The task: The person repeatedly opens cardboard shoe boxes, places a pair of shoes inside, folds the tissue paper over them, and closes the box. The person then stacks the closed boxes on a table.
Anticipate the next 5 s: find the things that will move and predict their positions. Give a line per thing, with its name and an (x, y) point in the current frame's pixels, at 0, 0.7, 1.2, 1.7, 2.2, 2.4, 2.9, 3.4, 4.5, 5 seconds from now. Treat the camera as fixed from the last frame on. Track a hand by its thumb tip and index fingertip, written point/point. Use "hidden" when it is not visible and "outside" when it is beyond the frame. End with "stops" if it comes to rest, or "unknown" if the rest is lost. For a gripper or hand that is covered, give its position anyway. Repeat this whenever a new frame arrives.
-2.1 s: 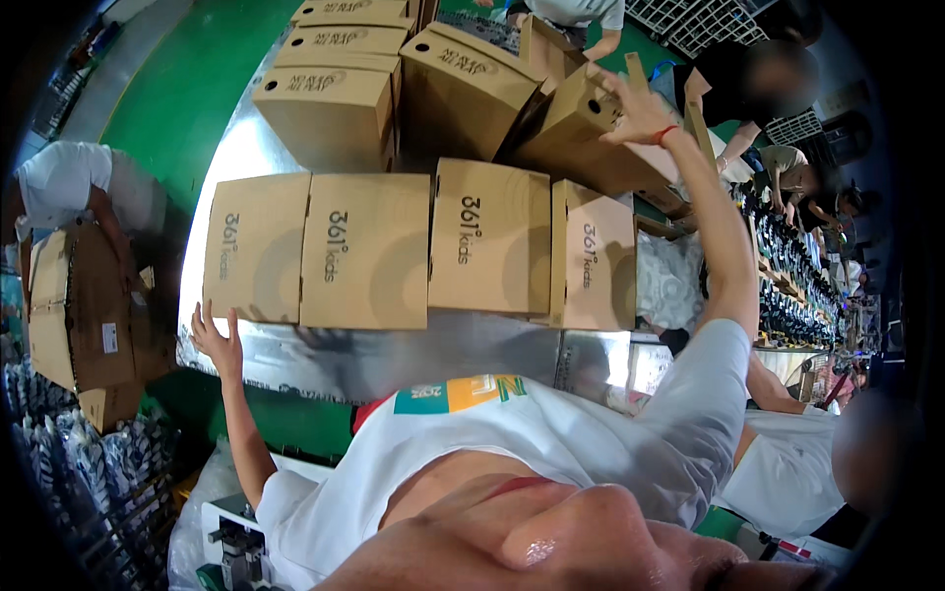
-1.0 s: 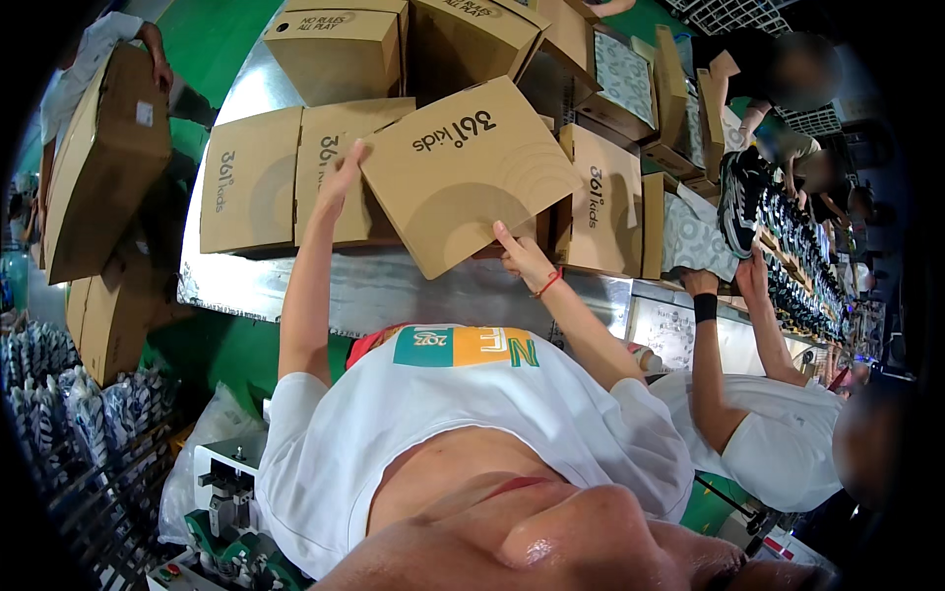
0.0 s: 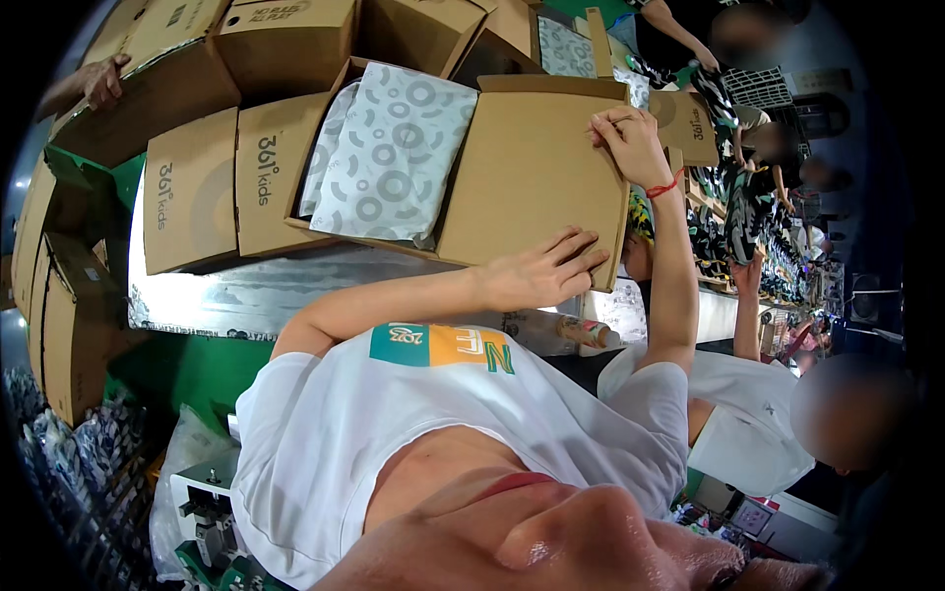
brown 361 kids shoe box: (428, 165) (445, 138) (445, 138) (445, 138) (445, 138) (445, 138) (483, 160) (463, 171) (353, 149) (351, 156)
brown 361 kids shoe box: (288, 44) (288, 44) (288, 44) (288, 44) (288, 44) (288, 44) (288, 44) (288, 44) (422, 37) outside
brown 361 kids shoe box: (192, 189) (192, 189) (188, 186) (190, 189) (230, 183) (264, 175) (224, 173) stops
brown 361 kids shoe box: (273, 174) (273, 174) (273, 174) (267, 165) (320, 168) (359, 170) (455, 197) stops
brown 361 kids shoe box: (411, 151) (411, 151) (411, 151) (498, 172) (520, 189) (547, 201) hidden hidden (507, 170) (507, 170)
brown 361 kids shoe box: (542, 183) (542, 183) (557, 187) (590, 196) (616, 180) stops
left hand: (565, 285)/(569, 273) (268, 208)/(225, 193) (183, 203)/(151, 213) (170, 205)/(140, 228) (209, 199)/(174, 212) (242, 194)/(203, 203) (328, 171)/(310, 153) (422, 181)/(420, 168) (286, 210)/(295, 202) (267, 205)/(283, 194)
right hand: (599, 124)/(597, 136) (535, 229)/(518, 242) (540, 242)/(537, 245) (574, 251)/(562, 250) (480, 244)/(471, 242) (500, 248)/(496, 238) (556, 244)/(536, 238) (527, 272)/(520, 256) (439, 48)/outside outside

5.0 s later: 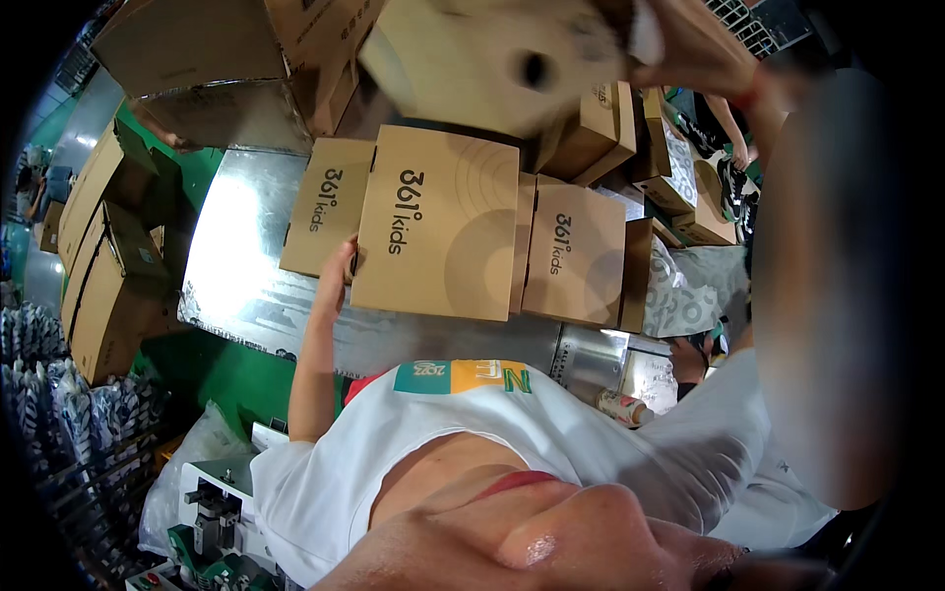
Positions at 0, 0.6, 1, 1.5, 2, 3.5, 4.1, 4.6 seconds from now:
brown 361 kids shoe box: (437, 222) (472, 290) stops
brown 361 kids shoe box: (495, 59) (394, 213) (405, 184) (471, 217) (501, 215) (408, 193) stops
brown 361 kids shoe box: (573, 254) (573, 254) (573, 254) hidden hidden (589, 290) (593, 295) (619, 272)
left hand: (340, 244)/(356, 236) (247, 234)/(274, 212) (380, 271)/(302, 228) (661, 345)/(672, 330) (640, 354)/(666, 336) (283, 248)/(273, 237) stops
right hand: (617, 63)/outside (532, 237)/(510, 242) (604, 174)/(569, 184) (713, 73)/(689, 81) (684, 114)/(688, 134) (576, 337)/(573, 339) (584, 341)/(581, 340) (615, 315)/(607, 320)

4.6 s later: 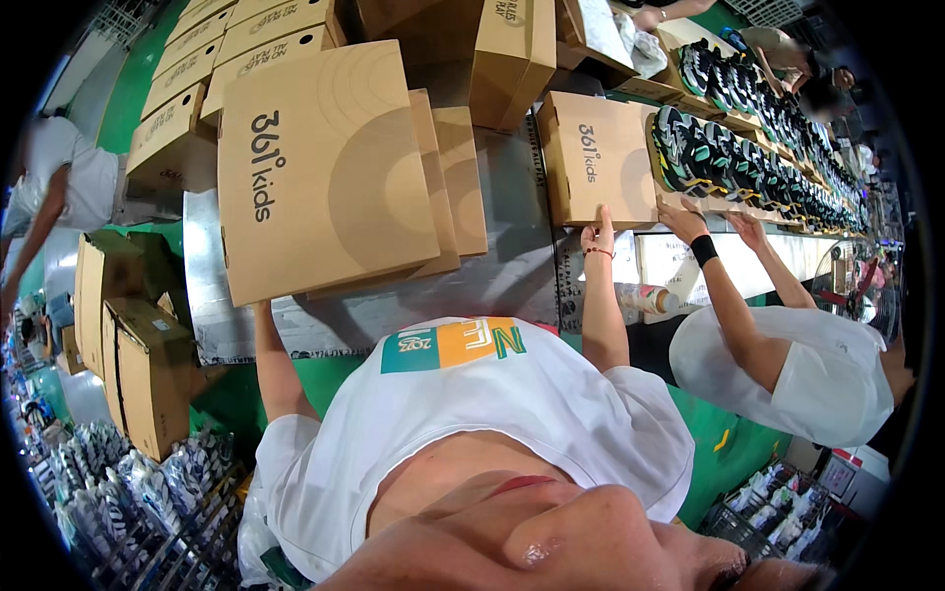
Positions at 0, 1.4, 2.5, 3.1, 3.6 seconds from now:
brown 361 kids shoe box: (511, 62) (493, 48) hidden (167, 285) (248, 273)
left hand: (261, 259)/(250, 254) (269, 271)/(261, 264) (302, 163)/(223, 118) (238, 372)/(224, 347) (264, 330)/(244, 345)
right hand: (608, 204)/(602, 213) (540, 49)/(520, 29) unknown

